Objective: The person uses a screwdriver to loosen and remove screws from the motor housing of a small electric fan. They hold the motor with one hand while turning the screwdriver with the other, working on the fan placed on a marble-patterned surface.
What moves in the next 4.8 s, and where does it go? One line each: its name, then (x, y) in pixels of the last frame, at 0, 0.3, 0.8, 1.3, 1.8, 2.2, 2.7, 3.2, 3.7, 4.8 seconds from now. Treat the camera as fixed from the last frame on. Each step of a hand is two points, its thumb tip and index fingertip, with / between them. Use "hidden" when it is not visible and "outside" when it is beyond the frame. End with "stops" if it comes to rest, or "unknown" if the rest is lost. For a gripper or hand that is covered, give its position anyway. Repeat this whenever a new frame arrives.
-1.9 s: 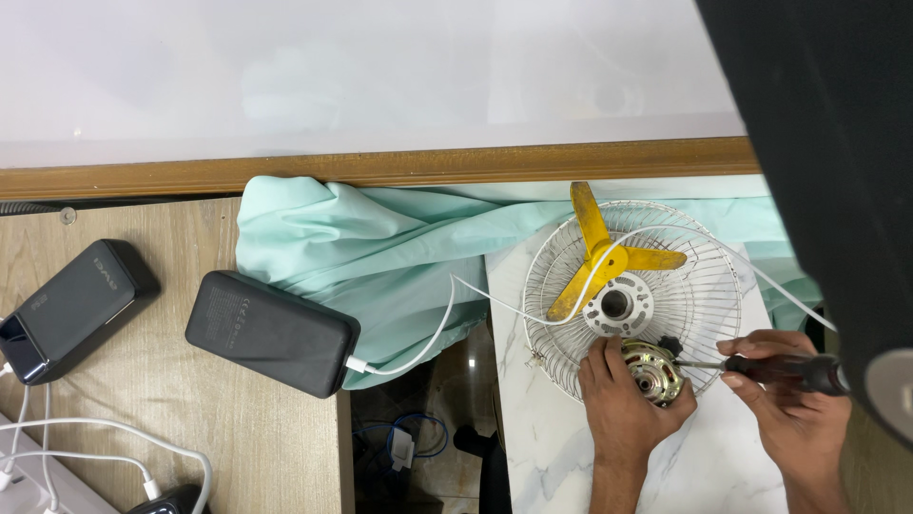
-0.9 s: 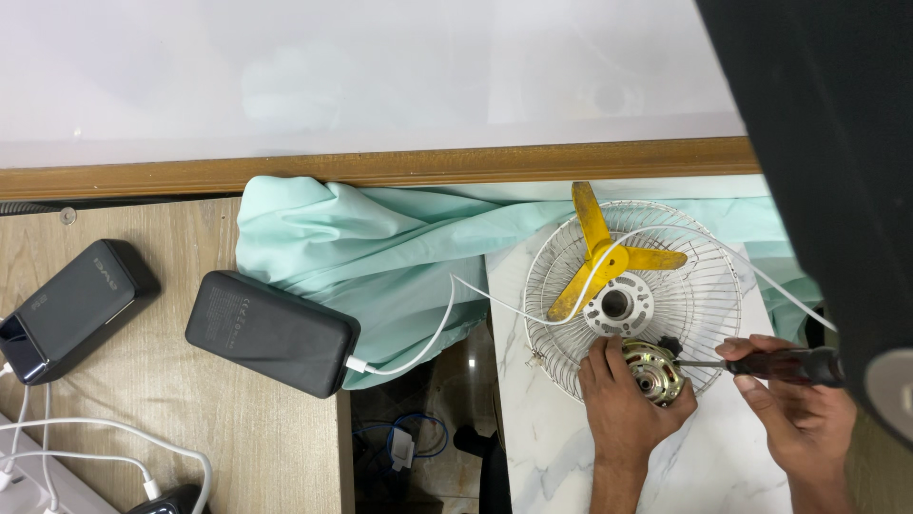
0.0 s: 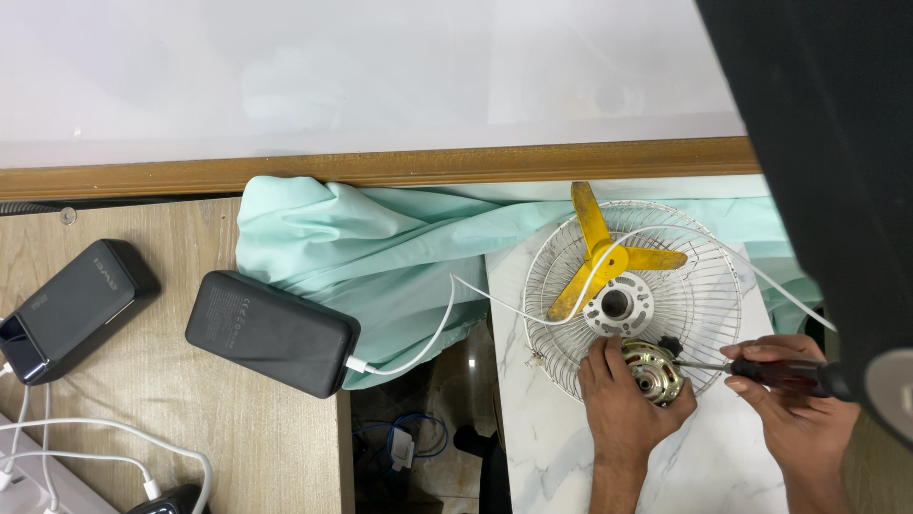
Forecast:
screwdriver with dark red and black handle: (770, 373) (770, 374) (773, 378) (747, 382) (750, 377) (767, 405) (778, 403) (787, 406) (793, 405) (784, 399)
round metal fan motor: (648, 374) (648, 374) (652, 377) (676, 406) (671, 401) (668, 396) stops
white wire fan guard: (632, 303) (632, 303) (636, 304) (670, 331) (675, 331) (671, 325) stops
yellow three-blade fan propeller: (609, 258) (609, 258) (613, 258) (658, 284) (666, 283) (659, 277) stops
left hand: (683, 384)/(619, 335) (684, 385)/(617, 334) (687, 390)/(621, 339) (719, 435)/(657, 364) (704, 440)/(650, 360) (700, 428)/(652, 359) (698, 420)/(651, 358) (697, 418)/(650, 358) (698, 419)/(651, 359) (698, 419)/(685, 359)
right hand: (731, 381)/(752, 351) (727, 388)/(749, 360) (732, 381)/(735, 358) (722, 398)/(715, 379) (725, 393)/(718, 373) (732, 414)/(733, 382) (749, 418)/(759, 376) (748, 412)/(760, 380) (747, 408)/(762, 382) (743, 410)/(755, 377)

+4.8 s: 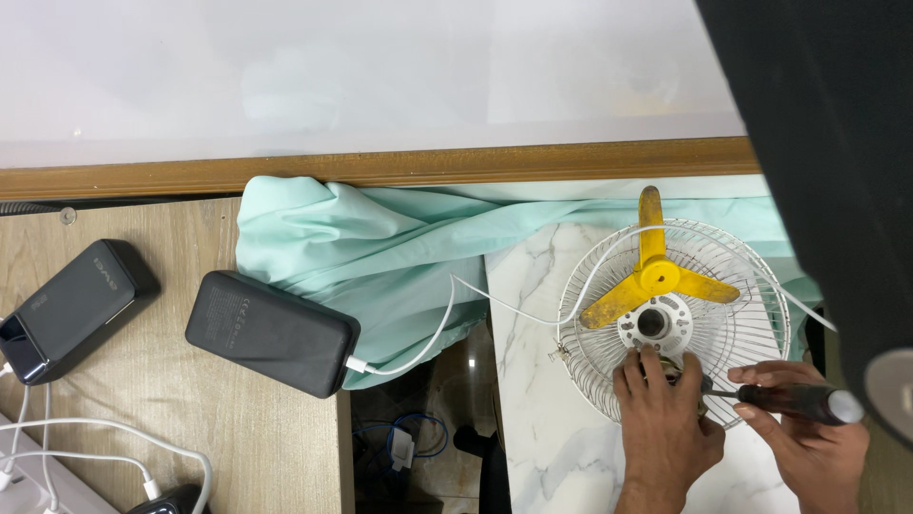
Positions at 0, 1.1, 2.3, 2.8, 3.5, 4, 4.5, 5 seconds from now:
screwdriver with dark red and black handle: (785, 400) (778, 383) (728, 371) (735, 371) (782, 387) (788, 396) (793, 390) (792, 386)
yellow three-blade fan propeller: (659, 276) (663, 276) (665, 276) (662, 276) (659, 274) (661, 274) (666, 273) (690, 267)
left hand: (699, 419)/(685, 359) (714, 393)/(676, 370) (711, 388)/(679, 372) (715, 387)/(670, 356) (687, 403)/(663, 352) (699, 392)/(658, 349) (703, 419)/(659, 347) (689, 422)/(676, 347)
right hand: (744, 410)/(756, 377) (745, 408)/(756, 362) (725, 398)/(724, 353) (725, 395)/(726, 358) (745, 407)/(751, 369) (754, 415)/(769, 377) (770, 393)/(780, 380) (768, 388)/(775, 374)

